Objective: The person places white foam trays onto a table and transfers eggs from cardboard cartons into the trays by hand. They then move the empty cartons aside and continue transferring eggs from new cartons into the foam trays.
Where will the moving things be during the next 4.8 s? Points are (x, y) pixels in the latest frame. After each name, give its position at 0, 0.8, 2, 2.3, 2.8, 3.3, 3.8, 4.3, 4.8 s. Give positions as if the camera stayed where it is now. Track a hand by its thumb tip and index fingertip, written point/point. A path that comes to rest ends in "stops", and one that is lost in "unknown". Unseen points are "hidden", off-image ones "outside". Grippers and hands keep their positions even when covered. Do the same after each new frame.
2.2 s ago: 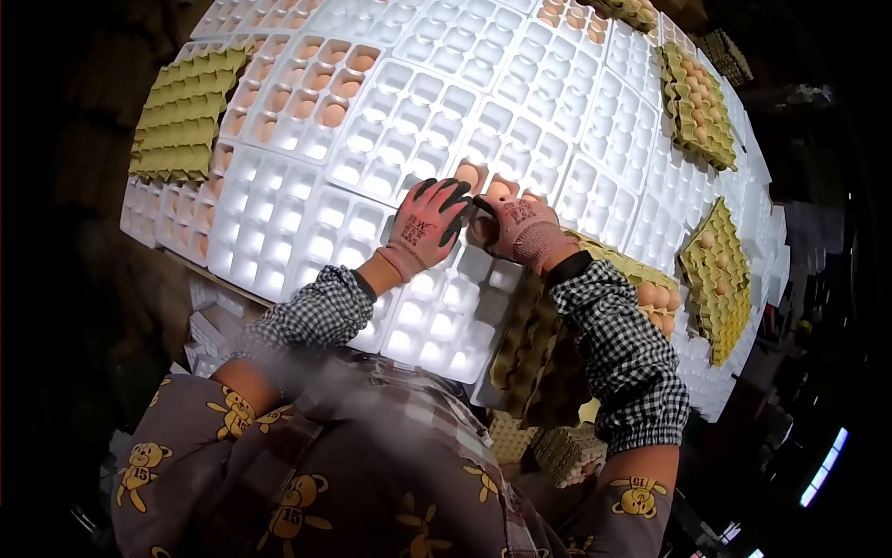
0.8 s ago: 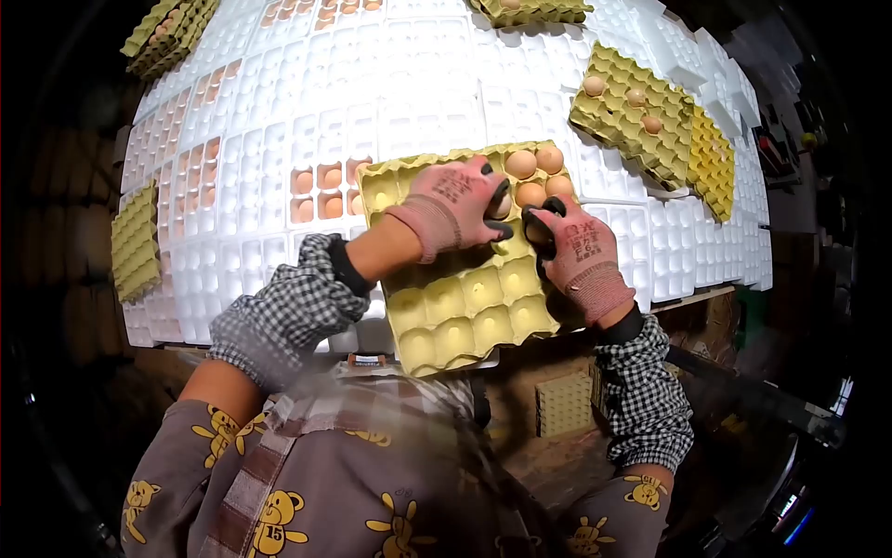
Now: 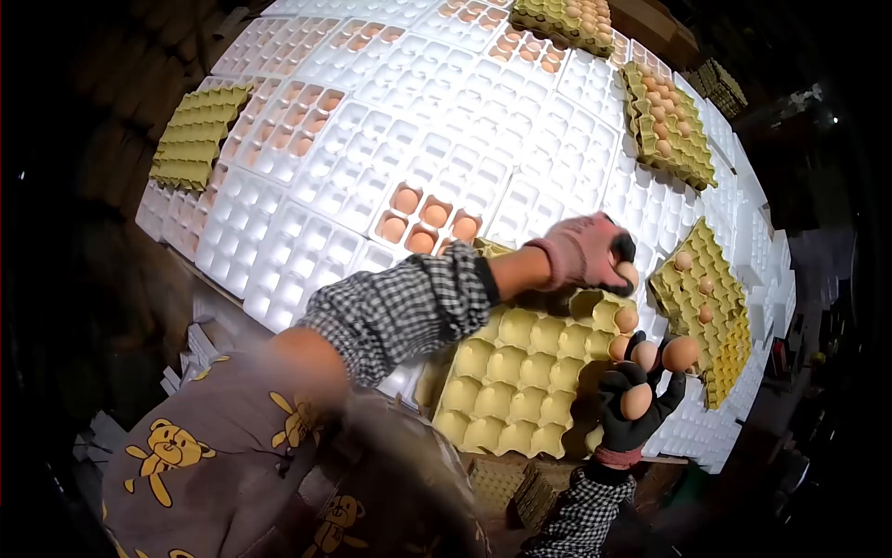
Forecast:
yellow cardboard egg carton: (537, 356) (537, 356) (537, 356) (537, 356) (537, 356) (537, 356) (556, 353) (597, 352) (756, 383)
handful of brown eggs: (624, 273) (434, 145) (433, 156) (433, 156) (433, 156) (433, 156) (433, 156) hidden hidden
handful of brown eggs: (651, 367) (468, 154) (486, 180) (486, 180) (486, 180) (486, 180) (486, 180) hidden hidden
handful of brown eggs: hidden hidden (644, 310) (634, 335) (333, 198) (327, 196) (316, 189) stops
handful of brown eggs: hidden hidden (612, 419) (621, 421) (379, 332) (379, 192) (360, 200) stops
left hand: (623, 289)/(621, 258) (433, 157)/(438, 125) (652, 326)/(658, 308) (619, 359)/(625, 336) (333, 206)/(324, 184) (332, 202)/(337, 174) (356, 195)/(361, 168) (476, 194)/(480, 168) (547, 181)/(543, 177)
right hand: (682, 374)/(670, 346) (471, 168)/(482, 138) (601, 430)/(615, 401) (613, 432)/(626, 406) (373, 340)/(381, 313) (368, 189)/(390, 166) (621, 418)/(656, 403) (666, 438)/(668, 424) (739, 434)/(741, 421)

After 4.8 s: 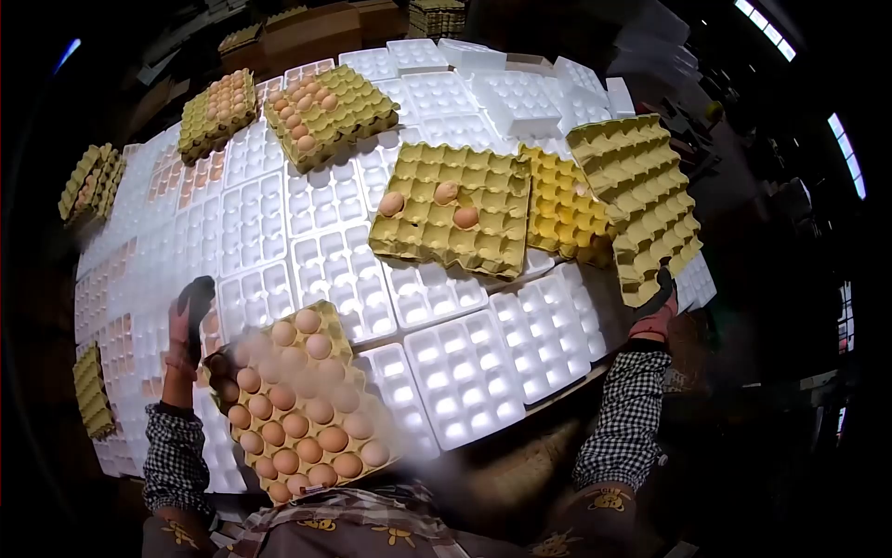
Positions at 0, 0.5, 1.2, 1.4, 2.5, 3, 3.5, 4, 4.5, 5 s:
yellow cardboard egg carton: (638, 202) (604, 220) (566, 200) stops
yellow cardboard egg carton: (295, 407) (295, 407) (295, 407) (295, 407) (277, 419) (269, 388) stops
yellow carton with three eggs: (453, 206) (455, 204) (364, 194) stops
handful of brown eggs: hidden hidden hidden hidden hidden (262, 443) (215, 434) (231, 380) (152, 366) (142, 352)
handful of brown eggs: hidden hidden hidden hidden hidden (335, 433) (251, 453) (245, 390) (160, 386) (150, 320)
left hand: (196, 290)/(208, 282) (383, 215)/(386, 216) (298, 229)/(293, 222) (246, 251)/(236, 229) (244, 422)/(234, 414) (214, 388)/(217, 373) (202, 452)/(192, 427) (225, 402)/(225, 385) (148, 372)/(142, 356) (153, 353)/(141, 336)
right hand: (664, 269)/(655, 254) (632, 277)/(622, 260) (505, 245)/(526, 198) (519, 230)/(542, 188) (329, 409)/(320, 397) (335, 377)/(334, 366) (229, 459)/(236, 433) (245, 404)/(236, 379) (153, 399)/(154, 376) (145, 323)/(141, 302)

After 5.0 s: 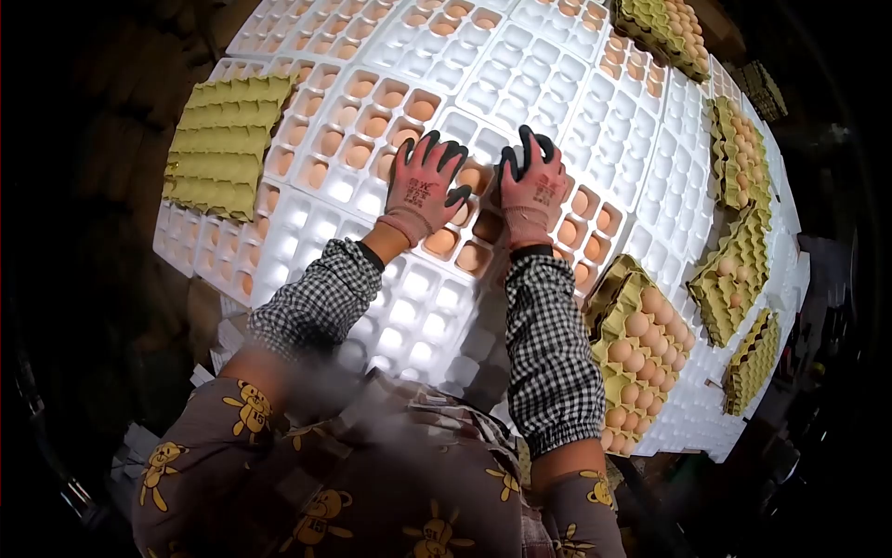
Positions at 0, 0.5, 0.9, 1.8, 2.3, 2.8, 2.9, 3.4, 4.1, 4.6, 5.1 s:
handful of brown eggs: (439, 174) (477, 198) (477, 198) hidden hidden hidden hidden hidden hidden hidden hidden
handful of brown eggs: (519, 165) (529, 193) (529, 193) hidden hidden hidden hidden hidden hidden hidden hidden
handful of brown eggs: hidden (650, 338) (653, 333) (595, 162) (578, 143) (592, 152) (592, 152) (592, 152) (592, 152) hidden hidden
handful of brown eggs: hidden (636, 365) (650, 334) (658, 211) (613, 155) (628, 178) (628, 178) (628, 178) (628, 178) hidden hidden
handful of brown eggs: hidden hidden hidden hidden hidden (675, 326) (675, 326) (673, 323) (683, 341) (626, 102) (594, 93)
handful of brown eggs: hidden hidden hidden hidden hidden (660, 349) (660, 351) (701, 393) (697, 345) (694, 218) (630, 112)
left hand: (462, 192)/(458, 154) (596, 328)/(617, 301) (637, 352)/(658, 322) (594, 170)/(596, 152) (588, 145)/(593, 124) (636, 250)/(649, 239) (683, 293)/(693, 286) (678, 336)/(688, 316) (664, 363)/(671, 347) (631, 118)/(626, 92) (603, 111)/(608, 91)
right hand: (504, 158)/(523, 130) (627, 381)/(650, 360) (649, 347)/(664, 338) (651, 215)/(665, 204) (614, 170)/(619, 140) (639, 358)/(673, 342) (642, 356)/(670, 339) (700, 383)/(708, 372) (682, 356)/(696, 328) (685, 225)/(696, 206) (627, 123)/(635, 103)

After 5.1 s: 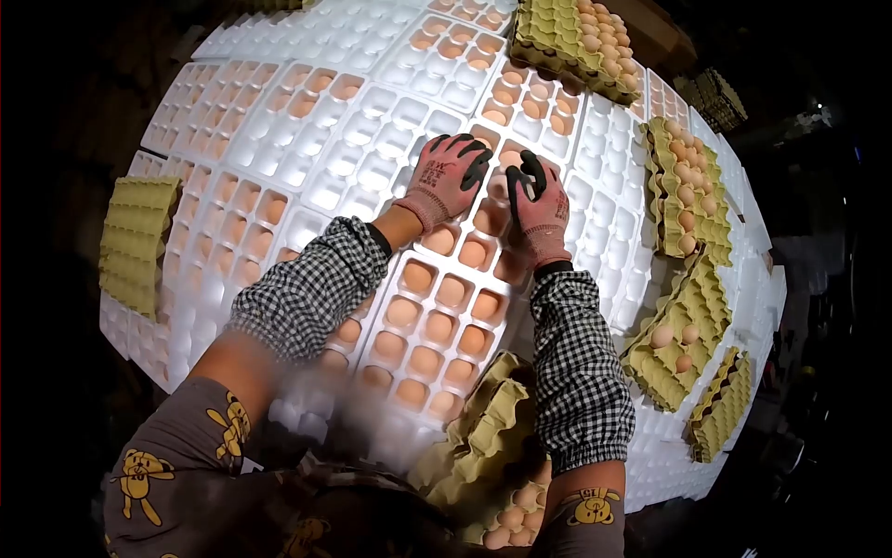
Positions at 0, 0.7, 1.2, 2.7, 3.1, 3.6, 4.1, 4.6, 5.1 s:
handful of brown eggs: hidden (502, 517) (513, 520) (333, 204) (334, 201) hidden hidden hidden hidden
handful of brown eggs: hidden (520, 534) (540, 518) (353, 211) (405, 199) hidden hidden hidden hidden
handful of brown eggs: hidden hidden hidden hidden hidden (544, 466) (585, 467) (570, 496) (379, 181)
handful of brown eggs: hidden hidden hidden hidden hidden (573, 479) (585, 512) (553, 535) (531, 482)
left hand: (479, 173)/(485, 146) (438, 470)/(459, 458) (505, 543)/(526, 525) (337, 209)/(339, 175) (342, 209)/(345, 177) (501, 452)/(528, 430) (579, 487)/(591, 461) (534, 521)/(557, 505) (372, 203)/(376, 166)
right hand: (510, 182)/(523, 153) (503, 550)/(517, 530) (535, 528)/(542, 518) (355, 227)/(369, 185) (385, 191)/(406, 157) (563, 490)/(588, 470) (592, 518)/(592, 500) (539, 540)/(558, 532) (527, 500)/(537, 464)

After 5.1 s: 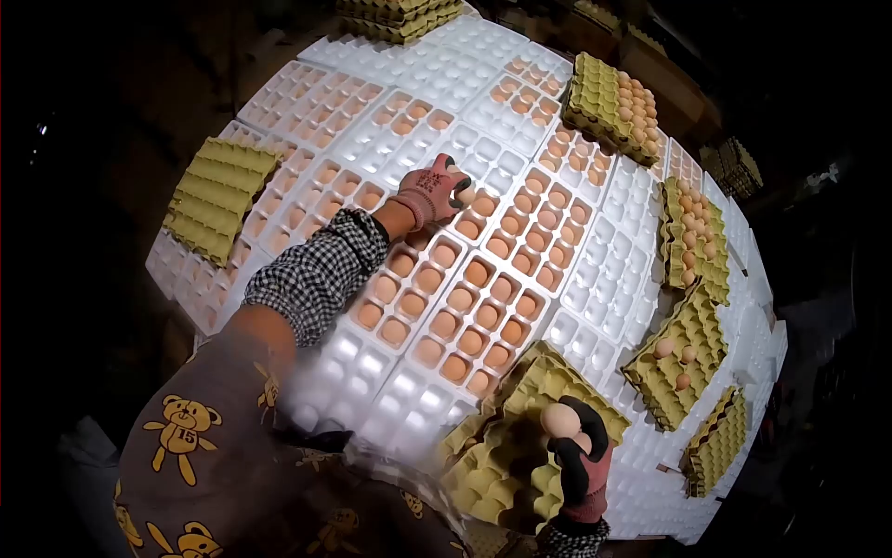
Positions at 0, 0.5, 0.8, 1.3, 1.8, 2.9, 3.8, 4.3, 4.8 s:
yellow cardboard egg carton: (537, 446) (537, 446) (537, 446) (535, 443) (531, 471) (212, 190) stops
handful of brown eggs: (461, 194) (449, 168) (451, 166) hidden hidden hidden hidden hidden hidden
handful of brown eggs: (564, 425) (489, 178) (506, 171) hidden hidden hidden hidden hidden hidden
handful of brown eggs: hidden hidden hidden hidden hidden (477, 449) (534, 378) (423, 213) (370, 137)
handful of brown eggs: hidden hidden hidden hidden hidden (489, 477) (542, 464) (527, 444) (427, 124)
left hand: (456, 207)/(463, 181) (452, 172)/(461, 149) (455, 172)/(458, 152) (444, 458)/(480, 427) (466, 492)/(491, 490) (355, 391)/(370, 376) (523, 401)/(534, 388) (426, 230)/(421, 197) (370, 143)/(374, 119)
right hand: (561, 441)/(569, 411) (475, 189)/(488, 166) (498, 169)/(509, 149) (595, 484)/(611, 473) (601, 509)/(613, 489) (469, 491)/(490, 472) (542, 466)/(555, 447) (527, 454)/(530, 436) (417, 133)/(439, 118)

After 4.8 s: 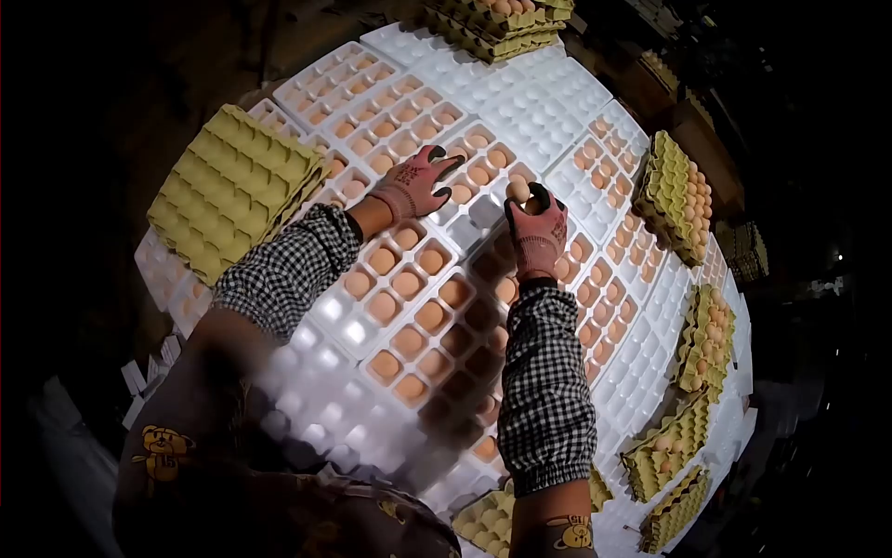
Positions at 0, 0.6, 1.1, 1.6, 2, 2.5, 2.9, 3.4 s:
yellow cardboard egg carton: (523, 513) (523, 513) (523, 513) (523, 513) (523, 513) (523, 513) (539, 508) (610, 538)
handful of brown eggs: hidden (555, 543) (542, 546) (446, 242) (434, 214) (436, 216) hidden hidden
brown egg: hidden hidden (537, 550) (559, 463) (563, 215) (612, 308) hidden hidden
left hand: (445, 191)/(455, 160) (452, 293)/(473, 271) (519, 552)/(538, 534) (446, 235)/(445, 210) (431, 219)/(434, 202) (429, 208)/(434, 189) (476, 518)/(507, 498) outside
right hand: (509, 202)/(533, 187) (459, 421)/(510, 395) (524, 550)/(544, 543) (559, 471)/(562, 451) (558, 218)/(575, 207) (531, 453)/(564, 439) (523, 553)/(546, 553) outside

